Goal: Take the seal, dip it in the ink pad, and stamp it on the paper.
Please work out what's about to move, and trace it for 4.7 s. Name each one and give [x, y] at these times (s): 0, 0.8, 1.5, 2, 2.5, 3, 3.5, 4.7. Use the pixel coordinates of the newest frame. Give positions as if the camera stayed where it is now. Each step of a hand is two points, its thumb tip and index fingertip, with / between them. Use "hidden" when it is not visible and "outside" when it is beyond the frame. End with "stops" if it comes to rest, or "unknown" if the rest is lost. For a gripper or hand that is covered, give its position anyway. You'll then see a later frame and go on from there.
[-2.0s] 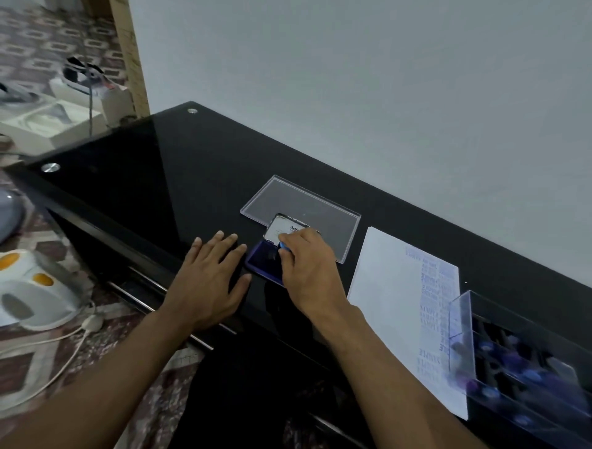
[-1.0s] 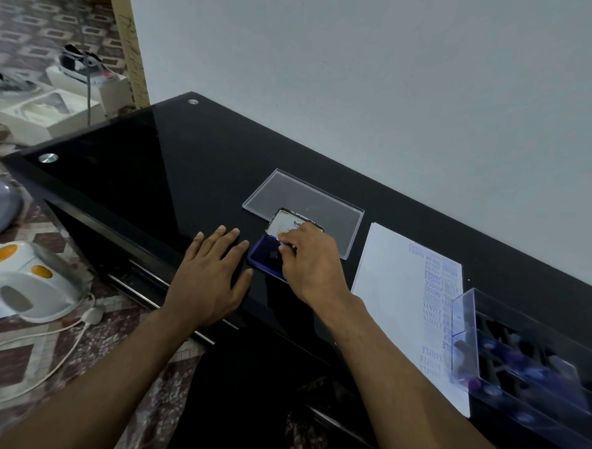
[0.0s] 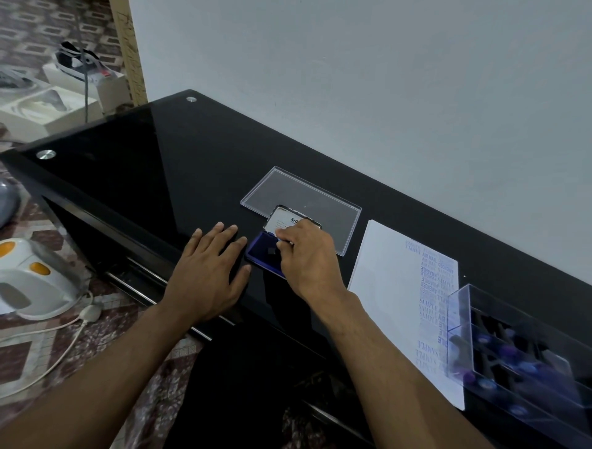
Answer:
black rubber stamp with light blue knob: [277, 246] [380, 257] [440, 252] [428, 243] [424, 245] stops
left hand: [248, 264]/[241, 241] [339, 264]/[333, 234] [400, 252]/[394, 230] stops
right hand: [280, 242]/[278, 230] [382, 256]/[378, 239] [449, 249]/[446, 236] [435, 236]/[434, 228] [432, 237]/[428, 231] [430, 237]/[426, 233] stops

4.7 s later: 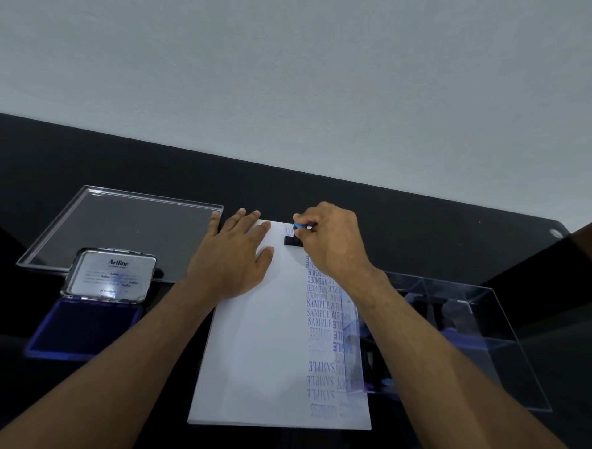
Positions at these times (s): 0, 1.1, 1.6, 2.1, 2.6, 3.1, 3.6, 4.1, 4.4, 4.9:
black rubber stamp with light blue knob: [297, 234] [331, 226] [330, 226] [264, 241] [91, 311] [23, 336] [44, 334] stops
left hand: [269, 247]/[265, 221] [269, 247]/[266, 219] [269, 246]/[266, 219] [209, 264]/[205, 225] [32, 353]/[38, 294] outside/[9, 319] [12, 365]/[18, 322] stops
right hand: [299, 225]/[297, 217] [342, 218]/[345, 204] [340, 219]/[342, 205] [274, 235]/[274, 217] [96, 296]/[96, 274] [29, 322]/[25, 302] [45, 321]/[44, 306] [45, 325]/[42, 310] [46, 320]/[47, 309] [51, 317]/[46, 302]

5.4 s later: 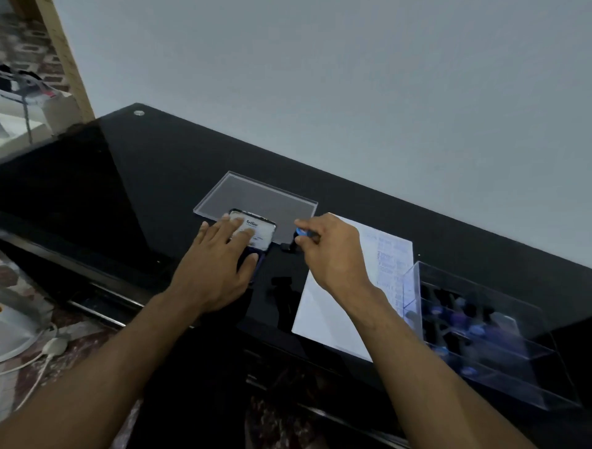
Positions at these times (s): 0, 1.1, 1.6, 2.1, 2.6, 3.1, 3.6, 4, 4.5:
black rubber stamp with light blue knob: [294, 241] [380, 233] [376, 234] [373, 235] [372, 236] [372, 236] [372, 236] [372, 236] [379, 231]
left hand: [253, 255]/[248, 231] [346, 237]/[341, 217] stops
right hand: [301, 234]/[298, 218] [384, 226]/[385, 217] [379, 225]/[379, 217] [376, 225]/[377, 223] [377, 227]/[375, 224] [376, 227]/[376, 220] [376, 228]/[375, 221] [377, 229]/[375, 225] [384, 224]/[383, 217]

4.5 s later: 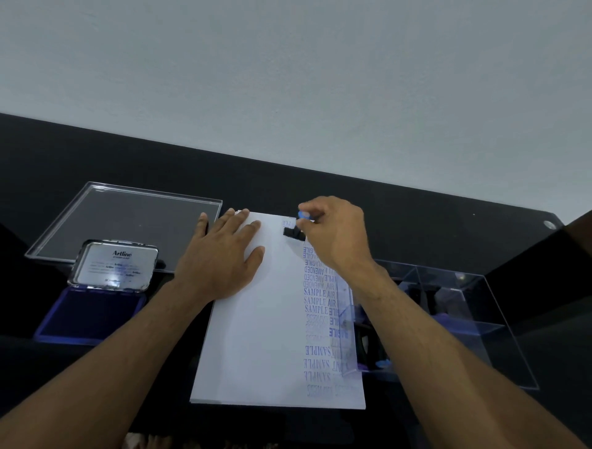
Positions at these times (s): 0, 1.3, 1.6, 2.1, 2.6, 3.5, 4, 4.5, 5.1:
black rubber stamp with light blue knob: [298, 227] [322, 226] [316, 224] [201, 245] [67, 299] [66, 313] [65, 312] [67, 312] [77, 299]
left hand: [260, 246]/[255, 219] [260, 246]/[256, 218] [256, 241]/[250, 212] [142, 285]/[140, 242] [15, 347]/[19, 302] [22, 351]/[25, 310] [22, 351]/[25, 310] [22, 351]/[26, 310] [24, 344]/[27, 296]
right hand: [302, 217]/[300, 208] [335, 213]/[335, 204] [328, 213]/[328, 201] [208, 234]/[208, 217] [71, 289]/[64, 265] [66, 305]/[63, 292] [65, 301]/[62, 294] [68, 301]/[62, 292] [79, 292]/[76, 272]

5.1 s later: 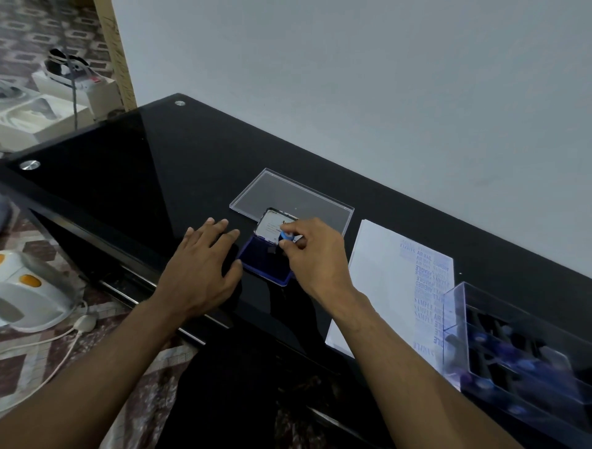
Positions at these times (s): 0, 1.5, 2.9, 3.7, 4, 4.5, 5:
black rubber stamp with light blue knob: [279, 243] [422, 254] [415, 254] stops
left hand: [240, 259]/[235, 232] [387, 253]/[379, 228] stops
right hand: [284, 238]/[283, 225] [427, 247]/[429, 235] [420, 244]/[419, 240] [419, 243]/[417, 240] [421, 247]/[417, 246] stops

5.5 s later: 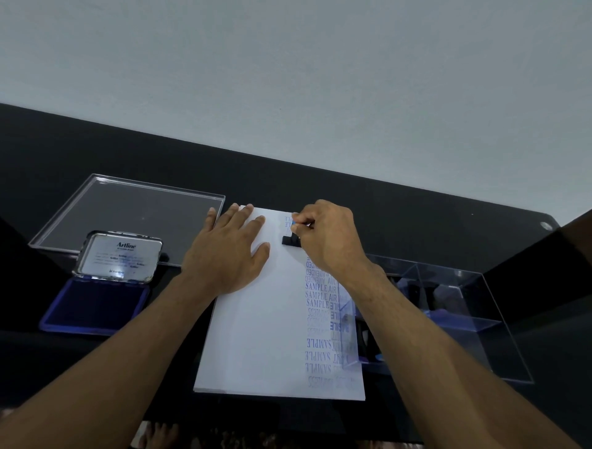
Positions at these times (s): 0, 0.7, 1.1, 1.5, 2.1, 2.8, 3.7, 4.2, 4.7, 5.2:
black rubber stamp with light blue knob: [294, 236] [325, 227] [326, 227] [350, 235] [489, 319] [494, 357] [492, 371] [492, 371] [492, 371] hidden
black rubber stamp with purple knob: hidden hidden hidden hidden [423, 298] [423, 298] [423, 298] [425, 294] [427, 290] [450, 292]
left hand: [267, 243]/[259, 216] [266, 243]/[259, 215] [266, 243]/[259, 215] [295, 251]/[285, 221] [436, 328]/[420, 283] [454, 344]/[437, 308] [449, 321]/[427, 282] [419, 296]/[409, 259] stops
right hand: [296, 221]/[295, 217] [342, 214]/[341, 209] [343, 215]/[343, 210] [371, 224]/[372, 218] [513, 308]/[512, 298] [505, 358]/[504, 354] [487, 320]/[482, 313] [450, 297]/[431, 298] [445, 298]/[446, 295] [468, 295]/[470, 281]

